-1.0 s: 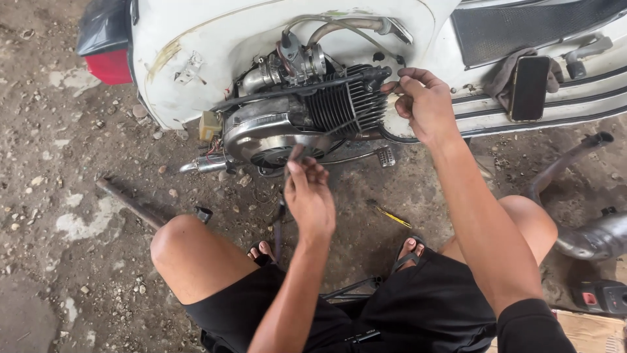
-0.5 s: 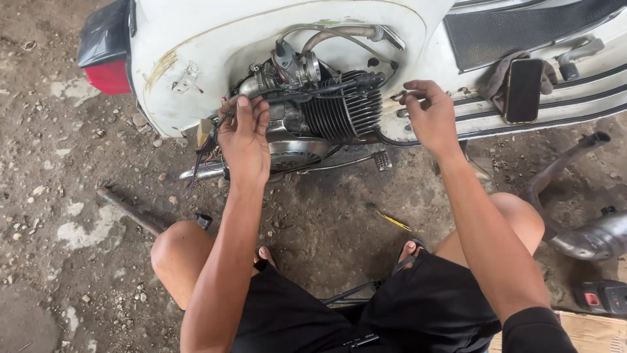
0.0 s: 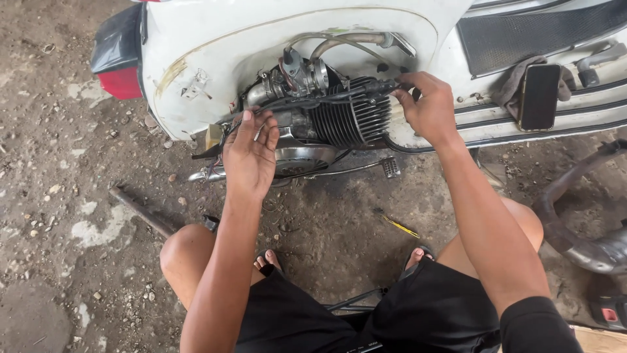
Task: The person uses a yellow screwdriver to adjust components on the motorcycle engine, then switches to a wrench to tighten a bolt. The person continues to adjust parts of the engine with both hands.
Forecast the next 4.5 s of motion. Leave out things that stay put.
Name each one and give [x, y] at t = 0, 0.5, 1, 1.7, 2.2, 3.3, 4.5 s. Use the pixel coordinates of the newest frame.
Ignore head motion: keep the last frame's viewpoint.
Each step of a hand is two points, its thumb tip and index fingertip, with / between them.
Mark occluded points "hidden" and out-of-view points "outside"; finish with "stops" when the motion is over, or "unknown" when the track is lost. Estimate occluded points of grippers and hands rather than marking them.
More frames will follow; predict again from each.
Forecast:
black sleeved wiring harness with loose wire ends: [257, 111] [243, 110] [227, 117] [220, 124] [265, 109] [280, 108] [243, 111]
left hand: [249, 115]/[258, 111] [246, 110]/[252, 110] [219, 120]/[223, 121] [229, 145]/[224, 126] [257, 126]/[260, 97] [257, 124]/[275, 106] [232, 73]/[242, 85]
right hand: [396, 89]/[396, 78] [400, 74]/[394, 65] [409, 79]/[403, 63] [332, 108]/[332, 90] [327, 103]/[326, 91] [342, 104]/[344, 97] [315, 116]/[321, 102]

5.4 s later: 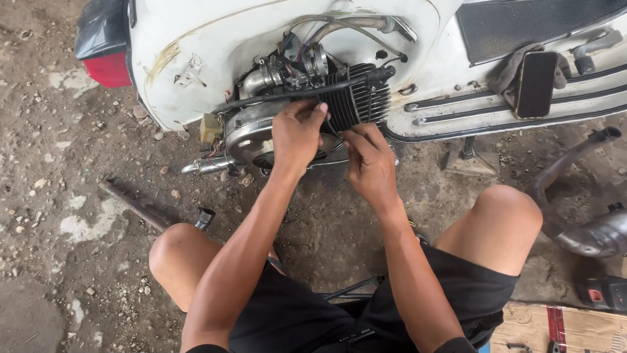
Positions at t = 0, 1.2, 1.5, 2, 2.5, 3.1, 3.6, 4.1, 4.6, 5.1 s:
black sleeved wiring harness with loose wire ends: [323, 120] [203, 116] [198, 120] [202, 139] [209, 139] [211, 144] [226, 140] [226, 134] [217, 132] [228, 141]
left hand: [323, 106]/[317, 106] [195, 117]/[195, 115] [198, 122]/[191, 116] [200, 138]/[202, 134] [205, 137]/[209, 136] [214, 144]/[207, 130] [214, 139]/[217, 142] [219, 143]/[215, 147] [202, 132]/[212, 136] [288, 195]/[354, 184]
right hand: [348, 138]/[340, 133] [319, 154]/[317, 139] [315, 151]/[312, 136] [293, 169]/[286, 156] [290, 171]/[284, 158] [281, 177]/[275, 164] [281, 181]/[274, 170] [284, 191]/[276, 178] [303, 198]/[299, 185] [363, 199]/[354, 169]

